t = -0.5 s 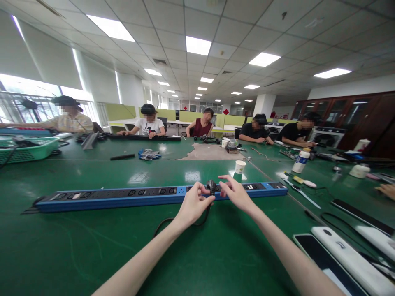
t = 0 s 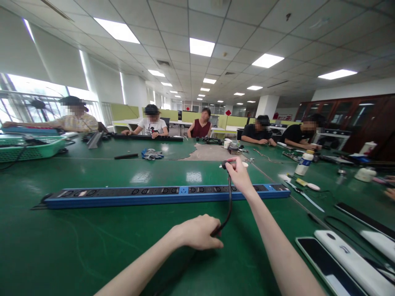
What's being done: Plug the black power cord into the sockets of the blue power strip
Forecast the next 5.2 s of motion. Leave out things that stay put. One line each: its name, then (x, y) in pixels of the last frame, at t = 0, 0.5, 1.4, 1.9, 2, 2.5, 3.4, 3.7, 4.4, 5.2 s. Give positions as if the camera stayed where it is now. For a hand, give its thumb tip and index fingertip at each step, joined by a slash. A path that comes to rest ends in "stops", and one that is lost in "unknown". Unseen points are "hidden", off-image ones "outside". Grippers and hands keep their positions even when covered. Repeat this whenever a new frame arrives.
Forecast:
black power cord with plug: (227, 220) (225, 234) (220, 235) (217, 235) (220, 238) (197, 235) (201, 226) (202, 227) (202, 225) (214, 228)
left hand: (226, 256)/(222, 243) (204, 192)/(203, 209) (191, 198)/(193, 187) stops
right hand: (227, 164)/(227, 163) (212, 185)/(212, 184) (212, 182)/(212, 181) (238, 175)/(231, 175) (242, 183)/(234, 180) (233, 184)/(235, 183) (227, 179)/(231, 181) (226, 180)/(229, 180) (225, 180)/(229, 182) (241, 178)/(246, 181)

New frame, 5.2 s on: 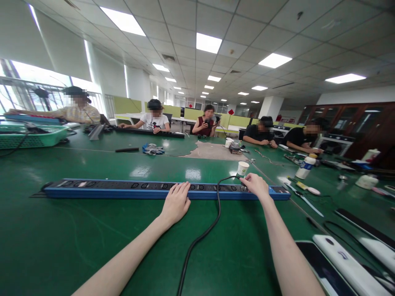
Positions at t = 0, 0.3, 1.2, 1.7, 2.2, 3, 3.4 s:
black power cord with plug: (212, 227) (216, 226) (220, 229) (218, 230) (217, 230) (245, 231) (245, 232)
right hand: (242, 178)/(246, 182) (253, 173)/(254, 177) (245, 186)/(246, 184) (243, 187)/(244, 185) (244, 187)/(243, 184) (268, 184)/(268, 183) (266, 188)/(265, 185)

